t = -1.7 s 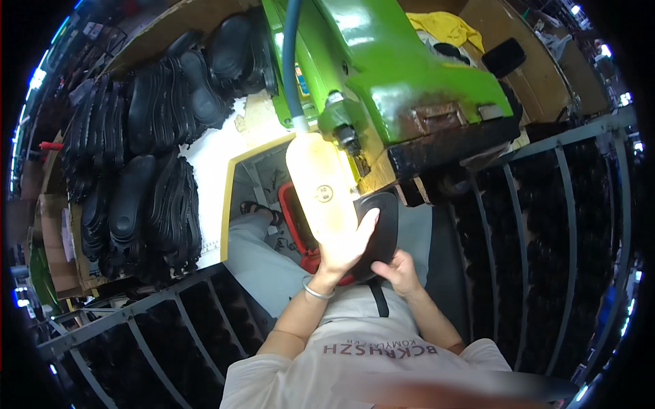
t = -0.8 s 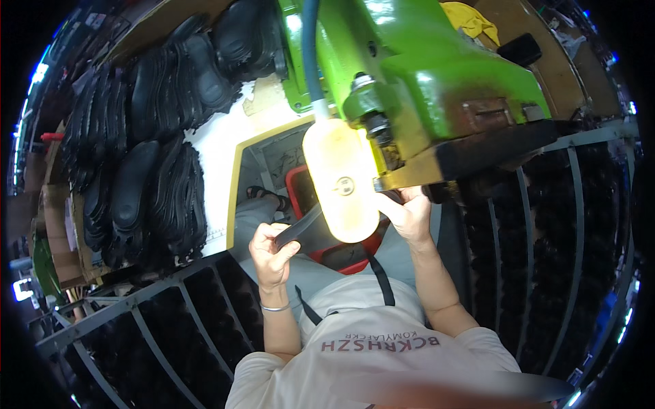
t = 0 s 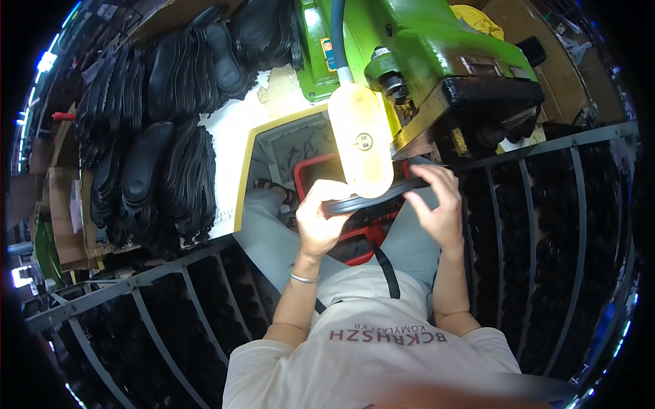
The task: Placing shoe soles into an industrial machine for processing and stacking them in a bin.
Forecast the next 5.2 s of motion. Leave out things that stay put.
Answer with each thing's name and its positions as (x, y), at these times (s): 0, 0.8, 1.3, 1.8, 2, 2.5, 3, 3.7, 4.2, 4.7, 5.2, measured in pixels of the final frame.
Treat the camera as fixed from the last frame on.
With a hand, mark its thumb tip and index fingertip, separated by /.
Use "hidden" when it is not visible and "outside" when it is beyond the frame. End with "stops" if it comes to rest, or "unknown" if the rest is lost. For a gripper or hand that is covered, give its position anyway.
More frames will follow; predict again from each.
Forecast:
black rubber shoe sole: (377, 196) (350, 203) (412, 195) (423, 171) (377, 187) (479, 122) (483, 55) (475, 46) stops
black rubber shoe sole: (259, 22) (259, 22) (259, 22) (259, 22) (259, 22) (259, 22) (259, 22) (259, 22) (259, 22) (259, 22) (249, 85)
left hand: (358, 207)/(346, 193) (323, 207)/(303, 197) (368, 210)/(365, 197) (371, 182)/(360, 169) (317, 193)/(311, 175) (375, 190)/(376, 188) (374, 216)/(364, 204) (360, 220)/(351, 207) (352, 223)/(343, 210) (269, 72)/(251, 61) (255, 114)/(215, 105)
right hand: (415, 193)/(421, 169) (392, 204)/(398, 183) (441, 193)/(458, 173) (461, 158)/(472, 139) (419, 190)/(420, 169) (482, 160)/(486, 139) (476, 57)/(491, 65) (464, 74)/(470, 62) (510, 100)/(524, 99) (512, 101)/(540, 99) (460, 152)/(461, 142)

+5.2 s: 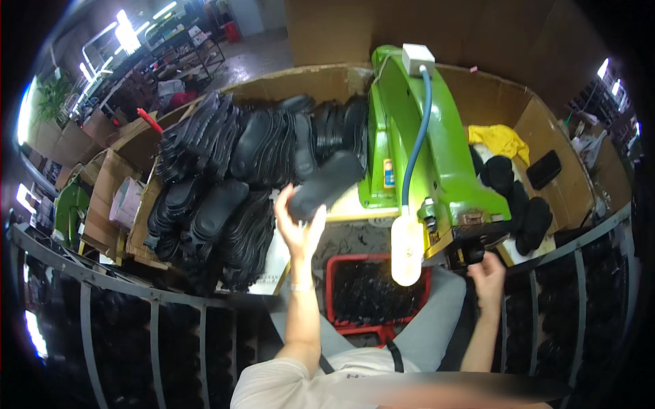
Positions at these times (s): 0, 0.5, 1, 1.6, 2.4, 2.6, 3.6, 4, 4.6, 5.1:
black rubber shoe sole: (325, 185) (416, 305) (429, 302) (409, 281) (421, 305) (430, 298) (415, 298) (528, 220) (517, 191) (517, 191)
left hand: (322, 208)/(293, 189) (415, 293)/(416, 282) (411, 289)/(405, 290) (371, 284)/(368, 269) (403, 286)/(401, 285) (400, 286)/(398, 281) (402, 325)/(399, 315) (371, 285)/(373, 289) (361, 227)/(359, 221) (323, 171)/(309, 157)
right hand: (472, 261)/(475, 253) (408, 333)/(410, 319) (442, 323)/(447, 311) (444, 275)/(453, 252) (409, 342)/(413, 327) (446, 328)/(449, 319) (407, 278)/(429, 250) (519, 243)/(518, 235) (514, 226)/(510, 220) (444, 289)/(449, 284)

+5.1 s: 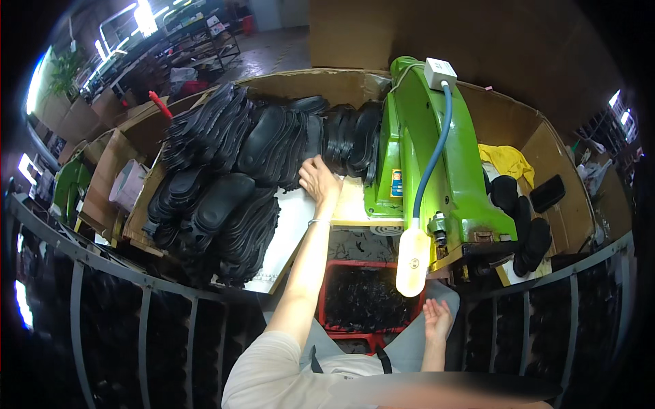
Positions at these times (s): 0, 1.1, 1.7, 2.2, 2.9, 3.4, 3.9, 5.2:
black rubber shoe sole: (262, 139) (279, 160) (401, 321) (416, 317) (407, 294) (432, 293) (387, 301) (397, 303)
left hand: (332, 174)/(319, 159) (284, 187)/(259, 170) (405, 313)/(403, 295) (412, 298)/(408, 296) (368, 292)/(366, 283) (412, 300)/(406, 288) (350, 301)/(347, 287) (359, 306)/(354, 295)
right hand: (438, 303)/(443, 299) (418, 306)/(417, 300) (402, 340)/(404, 323) (410, 343)/(413, 324) (435, 291)/(451, 276) (474, 278)/(488, 261) (420, 291)/(435, 274) (424, 288)/(436, 280)

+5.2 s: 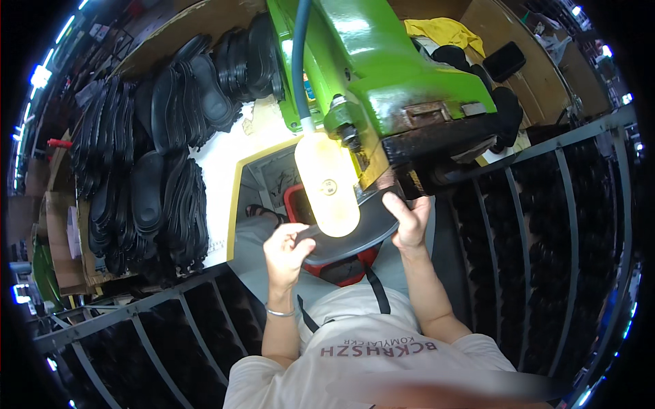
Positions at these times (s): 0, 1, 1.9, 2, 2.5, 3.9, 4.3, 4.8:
black rubber shoe sole: (354, 231) (395, 217) (387, 232) (391, 234) (378, 212) (342, 220) (357, 222) (353, 223)
left hand: (319, 241)/(308, 230) (355, 223)/(346, 205) (378, 211)/(373, 204) (376, 212)/(370, 210) (333, 217)/(322, 201) (301, 234)/(290, 224) (316, 238)/(308, 229) (276, 224)/(267, 219)
right hand: (386, 197)/(399, 184) (445, 193)/(439, 186) (387, 253)/(391, 238) (406, 255)/(406, 245) (423, 183)/(424, 174) (388, 199)/(389, 188) (404, 195)/(404, 186) (377, 202)/(377, 196)

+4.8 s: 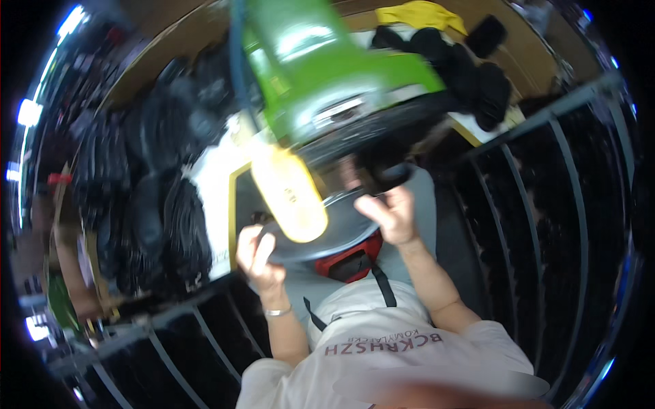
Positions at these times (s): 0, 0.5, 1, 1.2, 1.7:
black rubber shoe sole: (332, 227) (450, 125) (472, 65) (451, 59) (451, 59)
left hand: (264, 237)/(256, 233) (414, 176)/(408, 168) (467, 83)/(447, 76) (449, 98)/(434, 89) (177, 233)/(152, 237)
right hand: (355, 202)/(356, 195) (481, 112)/(487, 101) (482, 106)/(483, 105) (473, 103)/(475, 104) (442, 150)/(443, 145)

